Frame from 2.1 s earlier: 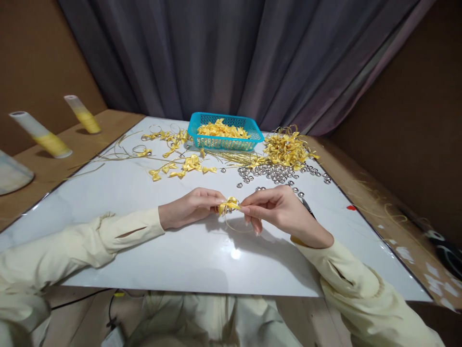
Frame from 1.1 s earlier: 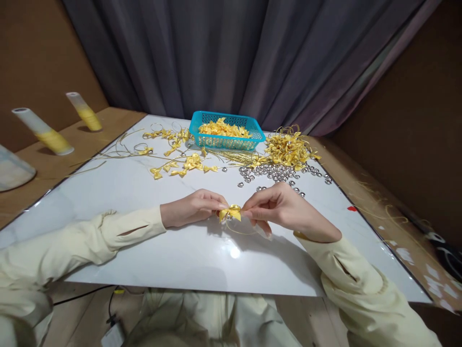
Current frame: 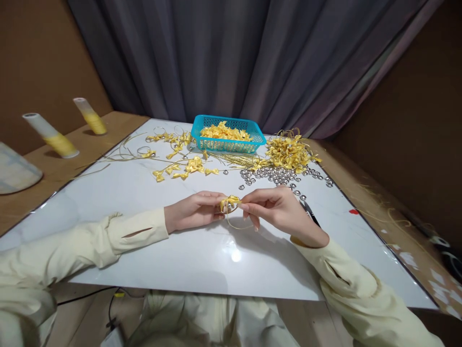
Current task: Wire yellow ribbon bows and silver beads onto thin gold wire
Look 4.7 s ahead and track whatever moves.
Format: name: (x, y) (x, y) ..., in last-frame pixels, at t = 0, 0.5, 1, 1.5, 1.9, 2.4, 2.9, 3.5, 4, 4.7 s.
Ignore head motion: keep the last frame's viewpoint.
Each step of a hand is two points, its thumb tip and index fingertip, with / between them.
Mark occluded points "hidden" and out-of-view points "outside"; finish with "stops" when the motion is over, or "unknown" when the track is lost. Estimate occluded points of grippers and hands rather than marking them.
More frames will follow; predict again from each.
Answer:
yellow ribbon bow with silver bead and gold loop: (230, 202) (229, 203) (229, 207) (229, 209) (229, 207) (228, 205) (227, 205) (228, 209) (229, 211) (232, 205)

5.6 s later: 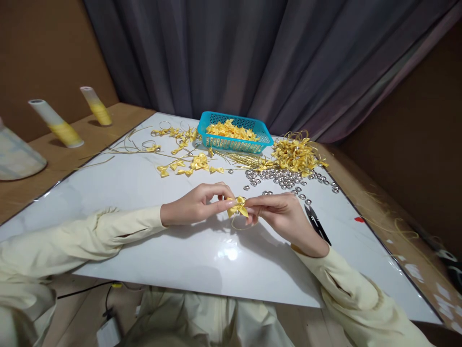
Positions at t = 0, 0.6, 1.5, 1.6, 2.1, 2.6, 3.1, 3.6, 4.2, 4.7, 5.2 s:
yellow ribbon bow with silver bead and gold loop: (238, 206) (235, 200) (237, 207) (236, 207) (236, 213) (231, 218) (235, 215) (231, 217) (233, 216) (236, 215) (237, 215)
left hand: (234, 203)/(232, 212) (231, 199)/(229, 206) (233, 203)/(230, 211) (232, 204)/(230, 212) (233, 212)/(229, 219) (231, 215)/(227, 221) (233, 211)/(231, 217) stops
right hand: (246, 209)/(242, 212) (258, 196)/(256, 196) (248, 211)/(249, 220) (249, 212)/(252, 224) (252, 210)/(251, 214) (236, 215)/(242, 220) (241, 207)/(244, 217) (234, 213)/(242, 218) (239, 208)/(244, 218) (283, 177)/(276, 198) (340, 165)/(323, 190)

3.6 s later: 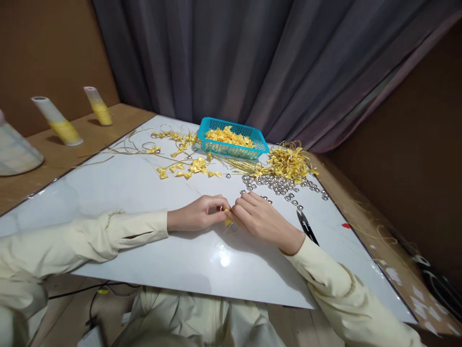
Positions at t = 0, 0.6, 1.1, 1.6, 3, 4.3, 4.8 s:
yellow ribbon bow with silver bead and gold loop: (229, 219) (230, 218) (233, 217) (234, 217) (236, 224) (238, 219) (236, 216)
right hand: (231, 215)/(238, 221) (237, 210)/(241, 220) (278, 183)/(271, 202) (327, 175)/(312, 196) (247, 213)/(244, 229) (250, 210)/(241, 219) (259, 207)/(250, 220)

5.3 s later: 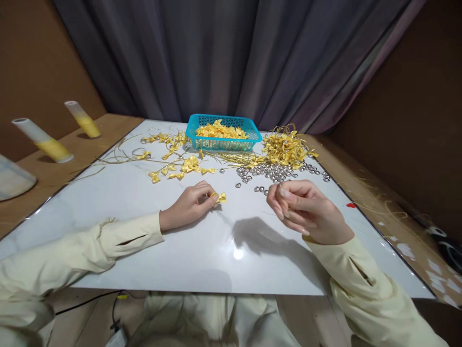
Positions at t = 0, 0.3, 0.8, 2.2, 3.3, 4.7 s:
yellow ribbon bow with silver bead and gold loop: (219, 198) (219, 196) (231, 212) (233, 211) (224, 201) (227, 207)
left hand: (217, 196)/(215, 205) (217, 196)/(214, 204) (225, 212)/(225, 219) (227, 213)/(227, 219) (221, 201)/(220, 207) (223, 207)/(223, 211)
right hand: (281, 193)/(286, 214) (295, 192)/(297, 212) (240, 207)/(235, 219) (241, 203)/(235, 213) (259, 197)/(256, 217) (235, 209)/(238, 213)

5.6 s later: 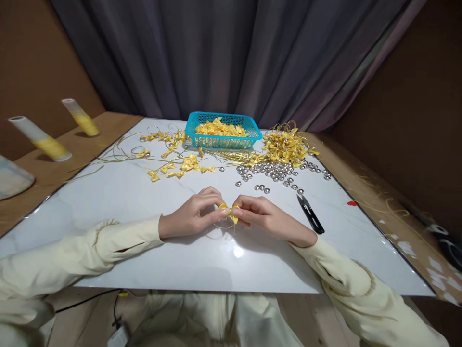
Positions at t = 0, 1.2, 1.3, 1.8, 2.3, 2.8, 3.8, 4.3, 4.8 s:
yellow ribbon bow with silver bead and gold loop: (230, 212) (224, 196) (224, 196) (222, 195) (223, 198) (224, 199) (224, 202) stops
left hand: (226, 211)/(223, 219) (221, 200)/(222, 204) (221, 200)/(221, 205) (219, 198)/(218, 203) (220, 201)/(218, 206) (220, 200)/(219, 206) (221, 198)/(223, 209) stops
right hand: (233, 211)/(240, 223) (221, 205)/(228, 206) (223, 201)/(228, 206) (222, 203)/(232, 216) (229, 207)/(235, 215) (232, 206)/(237, 215) (232, 201)/(228, 203) stops

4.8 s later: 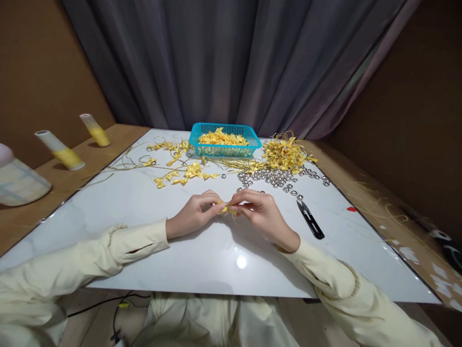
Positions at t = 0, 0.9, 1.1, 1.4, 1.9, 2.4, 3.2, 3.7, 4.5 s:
yellow ribbon bow with silver bead and gold loop: (228, 209) (219, 193) (219, 192) (219, 194) (220, 196) (224, 198) stops
left hand: (225, 205)/(226, 213) (216, 192)/(214, 201) (216, 192)/(215, 201) (217, 192)/(217, 201) (218, 193)/(218, 202) (220, 196)/(218, 206) stops
right hand: (231, 207)/(230, 209) (254, 194)/(255, 197) (260, 180)/(260, 184) (279, 162)/(277, 159) (270, 171)/(271, 169) (225, 210)/(225, 218) (225, 211)/(228, 223) stops

